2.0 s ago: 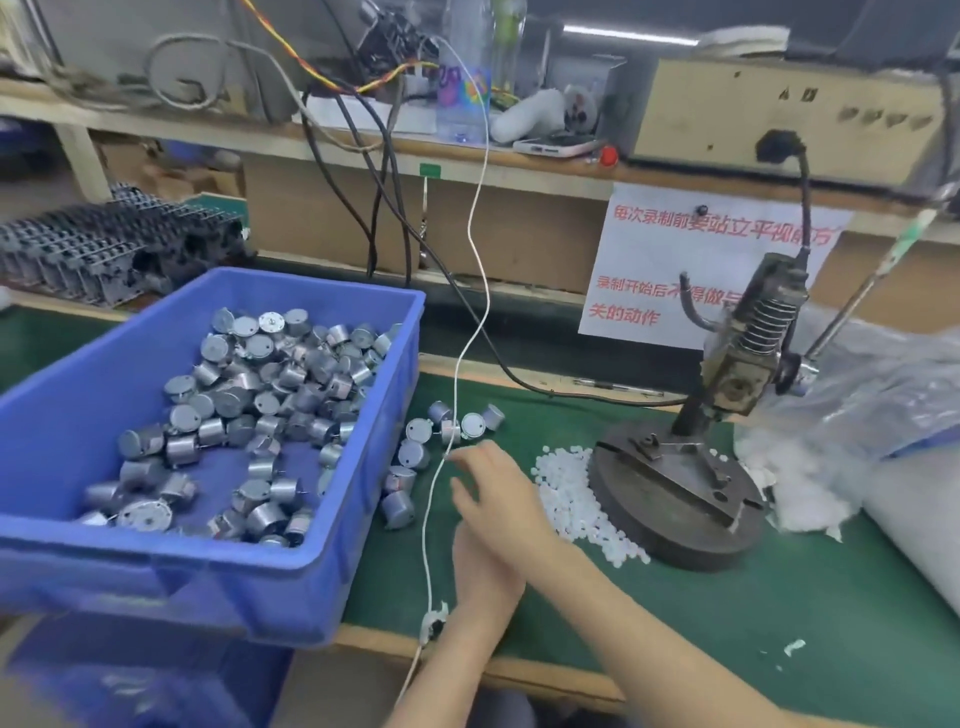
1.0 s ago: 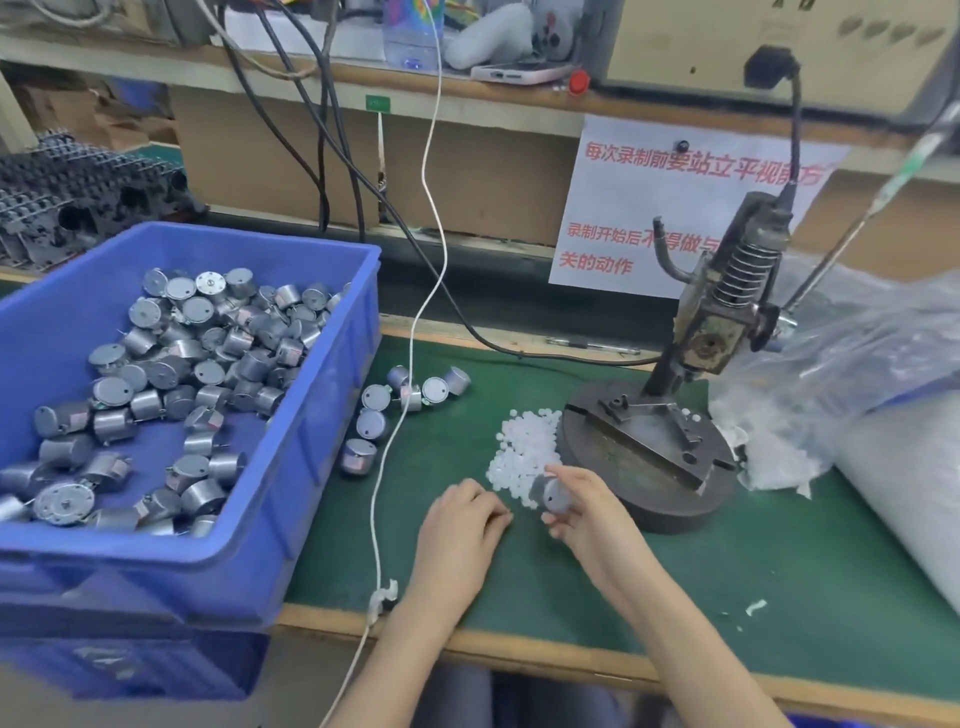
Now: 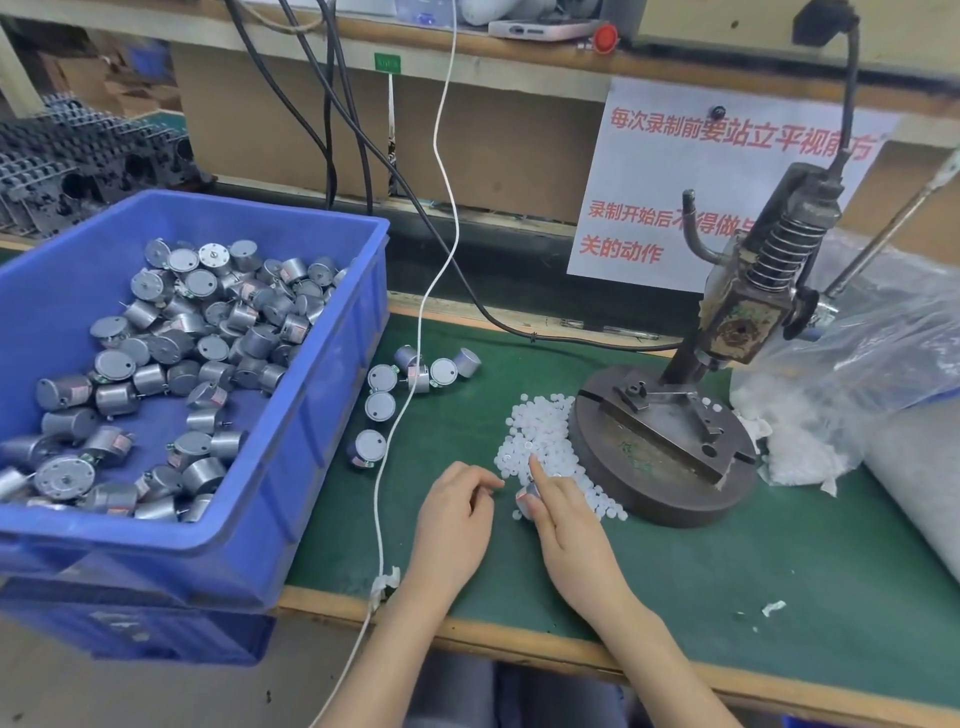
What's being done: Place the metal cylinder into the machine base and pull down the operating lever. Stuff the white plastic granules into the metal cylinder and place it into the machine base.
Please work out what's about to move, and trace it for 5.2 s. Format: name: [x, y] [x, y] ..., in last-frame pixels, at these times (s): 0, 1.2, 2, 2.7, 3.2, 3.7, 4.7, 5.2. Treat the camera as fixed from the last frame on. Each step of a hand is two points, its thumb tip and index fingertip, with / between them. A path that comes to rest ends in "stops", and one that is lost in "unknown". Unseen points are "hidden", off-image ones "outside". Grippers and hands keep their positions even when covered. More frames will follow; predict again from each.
small metal cylinder motor: [528, 500] [624, 459] [683, 405] [685, 408] [685, 408] [685, 413] [763, 552] [763, 552]
small metal cylinder motor: [367, 449] [367, 449] [367, 449] [367, 449] [367, 449] [367, 449] [367, 449] [334, 458]
metal press operating lever: [905, 215] [905, 215] [905, 215] outside outside [929, 191] stops
left hand: [477, 487]/[502, 484] [478, 488]/[499, 490] [478, 491]/[503, 495] [481, 490]/[502, 486] [502, 493]/[509, 463] [502, 496]/[507, 496] [478, 498]/[486, 479] unknown
right hand: [527, 492]/[527, 444] [596, 452]/[625, 447] [657, 399]/[691, 392] [873, 236]/[897, 209] [837, 328]/[868, 296] [658, 414]/[679, 393] [454, 424]/[460, 387] [342, 459]/[349, 434]

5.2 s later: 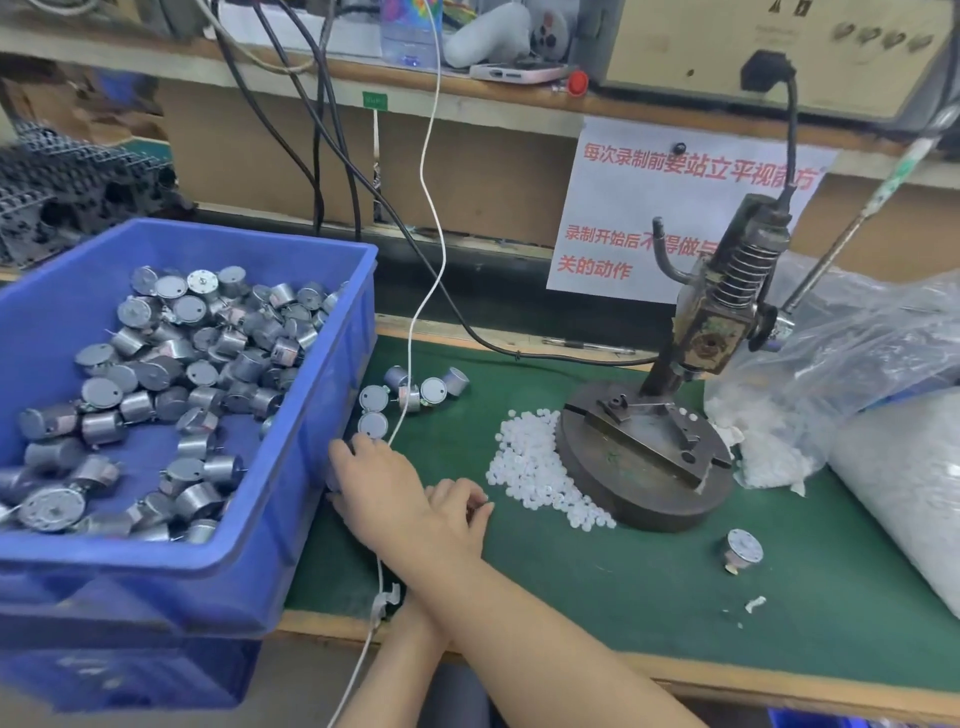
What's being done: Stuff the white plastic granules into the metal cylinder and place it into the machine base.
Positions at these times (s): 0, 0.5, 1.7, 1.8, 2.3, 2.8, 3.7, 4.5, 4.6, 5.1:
small metal cylinder motor: [333, 477] [485, 440] [518, 497] [514, 497] [502, 506] [505, 501] [559, 494] [650, 418] stops
right hand: [337, 479]/[344, 454] [488, 431]/[471, 403] [523, 490]/[511, 456] [523, 489]/[516, 450] [499, 495]/[498, 448] [485, 535]/[484, 473] [528, 508]/[553, 477] [632, 419]/[653, 401] [637, 421]/[660, 402] [677, 410]/[716, 383]

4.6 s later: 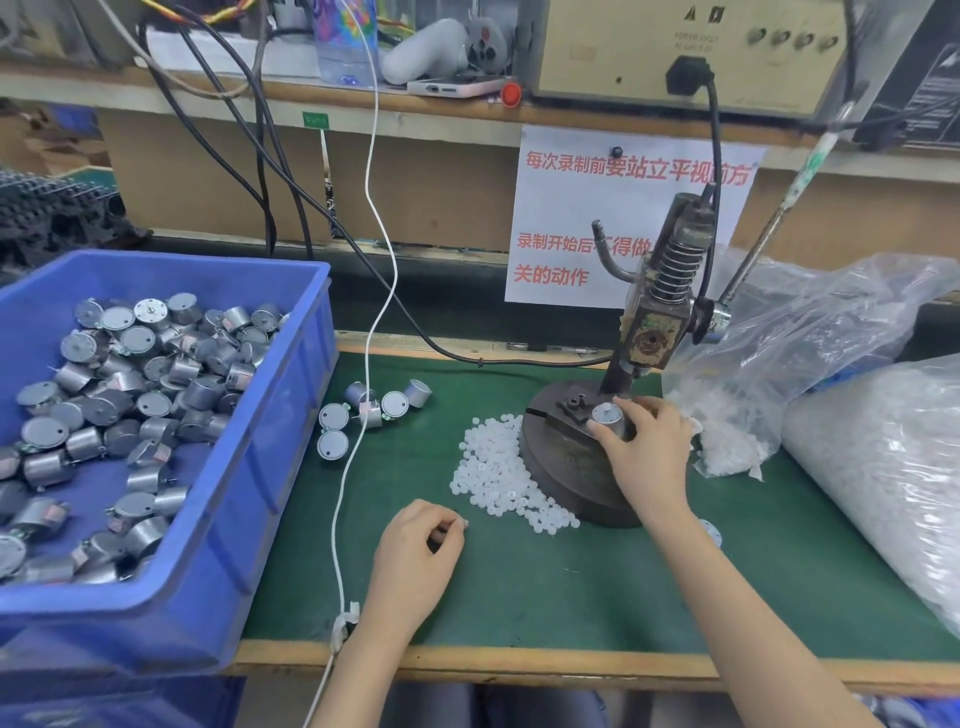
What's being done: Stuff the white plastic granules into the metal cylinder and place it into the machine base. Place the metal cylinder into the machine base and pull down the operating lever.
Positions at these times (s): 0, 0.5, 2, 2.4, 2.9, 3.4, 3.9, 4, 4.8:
small metal cylinder motor: [607, 417] [612, 413] [613, 414] [627, 424] [667, 541] stops
small metal cylinder motor: [417, 393] [417, 393] [417, 393] [417, 393] [417, 393] [417, 393] [442, 423] [448, 429] [499, 488]
left hand: [460, 524]/[468, 535] [460, 523]/[469, 533] [458, 528]/[469, 520] [479, 561]/[486, 520] [483, 527]/[485, 485] [478, 528]/[485, 502] [481, 557]/[484, 541] [476, 547]/[479, 538] [428, 529]/[459, 505]
right hand: [594, 420]/[616, 399] [632, 406]/[668, 377] [656, 409]/[660, 386] [608, 431]/[620, 407] [643, 560]/[658, 519] [430, 463]/[423, 431] [399, 411]/[390, 379] [403, 412]/[389, 385] [489, 486]/[493, 462]

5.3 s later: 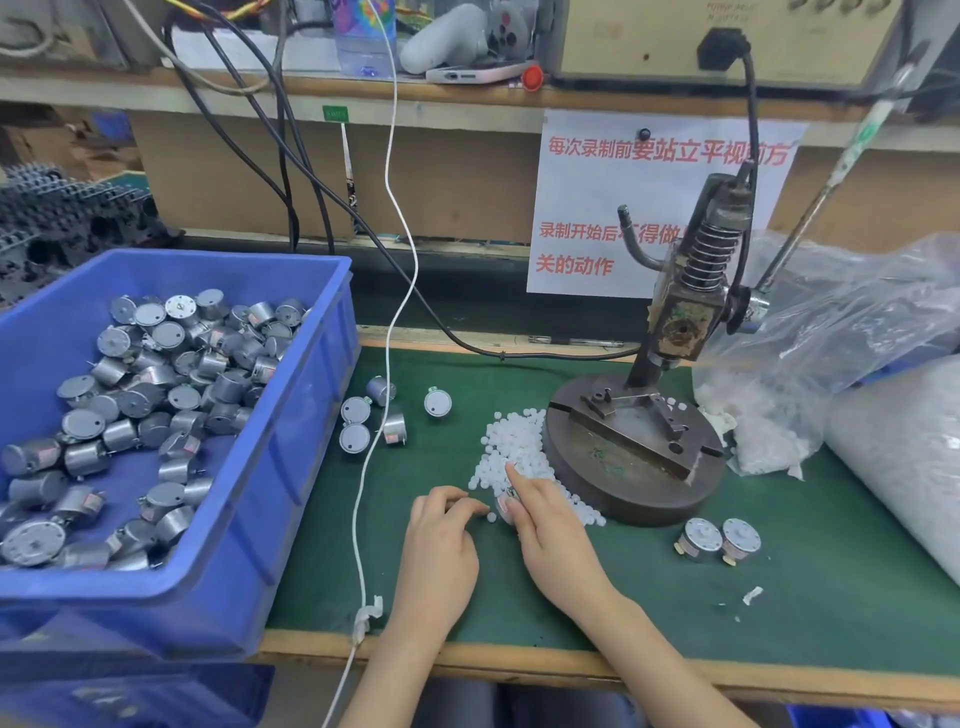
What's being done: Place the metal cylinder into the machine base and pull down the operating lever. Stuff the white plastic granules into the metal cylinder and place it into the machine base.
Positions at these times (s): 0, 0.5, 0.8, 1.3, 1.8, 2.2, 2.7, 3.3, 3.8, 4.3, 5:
small metal cylinder motor: [510, 506] [499, 502] [494, 504] [492, 497] [519, 495] [600, 453] [655, 424] [644, 406] stops
metal press operating lever: [830, 186] [830, 186] [830, 186] [830, 186] [830, 186] [830, 186] [830, 186] [830, 186] [844, 189] [894, 279] [828, 189]
left hand: [448, 525]/[481, 507] [448, 522]/[480, 507] [444, 526]/[479, 507] [435, 523]/[461, 505] [443, 519]/[468, 510] [446, 519]/[471, 518] [451, 517]/[474, 519] [563, 573]/[579, 519] [563, 629]/[618, 579] [602, 619]/[607, 593] [503, 528]/[504, 533]
right hand: [509, 496]/[503, 453] [500, 500]/[492, 450] [494, 503]/[488, 454] [477, 508]/[472, 459] [504, 490]/[506, 481] [577, 449]/[585, 422] [638, 419]/[653, 401] [618, 401]/[677, 368] [787, 235]/[795, 208] [761, 290]/[784, 296] [629, 405]/[643, 389]

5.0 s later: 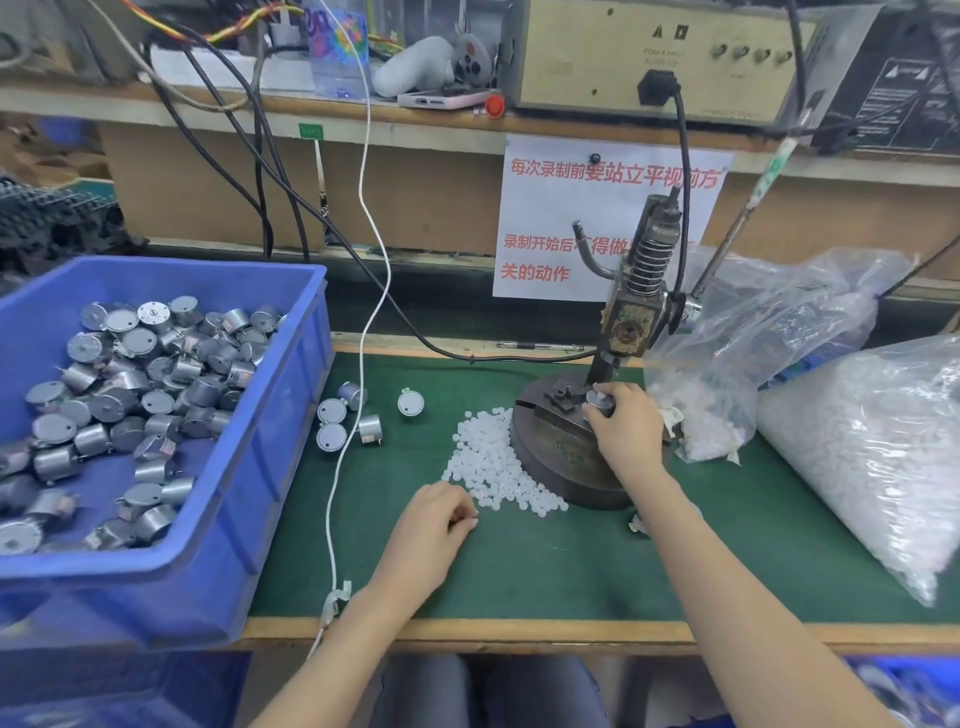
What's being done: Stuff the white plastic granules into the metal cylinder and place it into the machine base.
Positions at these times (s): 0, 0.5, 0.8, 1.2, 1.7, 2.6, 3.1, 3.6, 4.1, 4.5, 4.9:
small metal cylinder motor: [598, 401] [621, 507] [623, 516] stops
small metal cylinder motor: [410, 402] [410, 402] [410, 402] [410, 402] [407, 407] [454, 502] [451, 506] [453, 498] [454, 484] [452, 492] [447, 492]
left hand: [474, 516]/[475, 519] [461, 507]/[455, 516] [458, 509]/[453, 509] [457, 509]/[445, 511] [453, 501]/[441, 507] [435, 492]/[435, 504] [433, 493]/[435, 504] [425, 491]/[430, 501] [452, 489]/[459, 505] [444, 485]/[458, 504] [446, 499]/[446, 486]
right hand: [587, 401]/[600, 386] [600, 515]/[611, 478] [613, 538]/[615, 519] [520, 486]/[515, 467] [398, 419]/[399, 388] [459, 497]/[441, 461] [444, 507]/[435, 461] [440, 513]/[429, 458] [453, 510]/[451, 451] [441, 514]/[452, 464] [448, 508]/[450, 458]

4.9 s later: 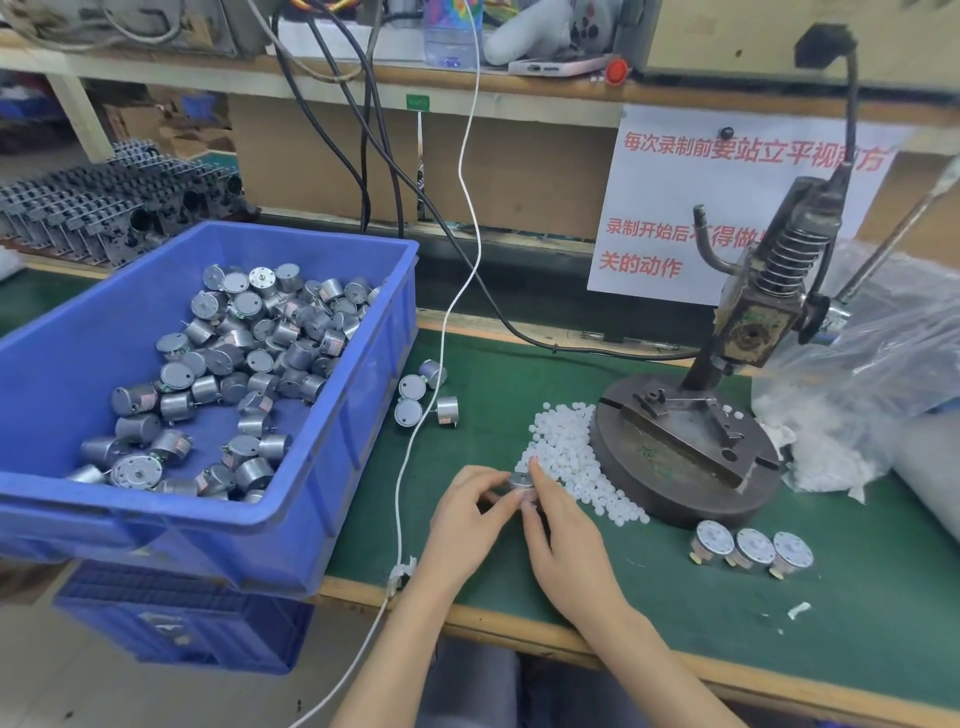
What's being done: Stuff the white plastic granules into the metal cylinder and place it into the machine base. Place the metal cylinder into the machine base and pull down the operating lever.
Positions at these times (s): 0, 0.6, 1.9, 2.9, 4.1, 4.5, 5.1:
small metal cylinder motor: [522, 485] [576, 469] [698, 412] [696, 411] [679, 538] stops
small metal cylinder motor: [447, 410] [447, 410] [447, 410] [447, 410] [447, 410] [443, 408] [524, 422]
metal press operating lever: [910, 218] [910, 218] [949, 195] [931, 200] stops
left hand: [519, 492]/[521, 478] [538, 493]/[538, 487] [517, 498]/[531, 497] [538, 516]/[539, 487] [535, 487]/[532, 471] unknown
right hand: [521, 502]/[528, 451] [556, 484]/[567, 457] [858, 280]/[873, 228] [702, 409]/[718, 394] [539, 447]/[546, 413] [446, 418]/[451, 390] [512, 421]/[519, 392]

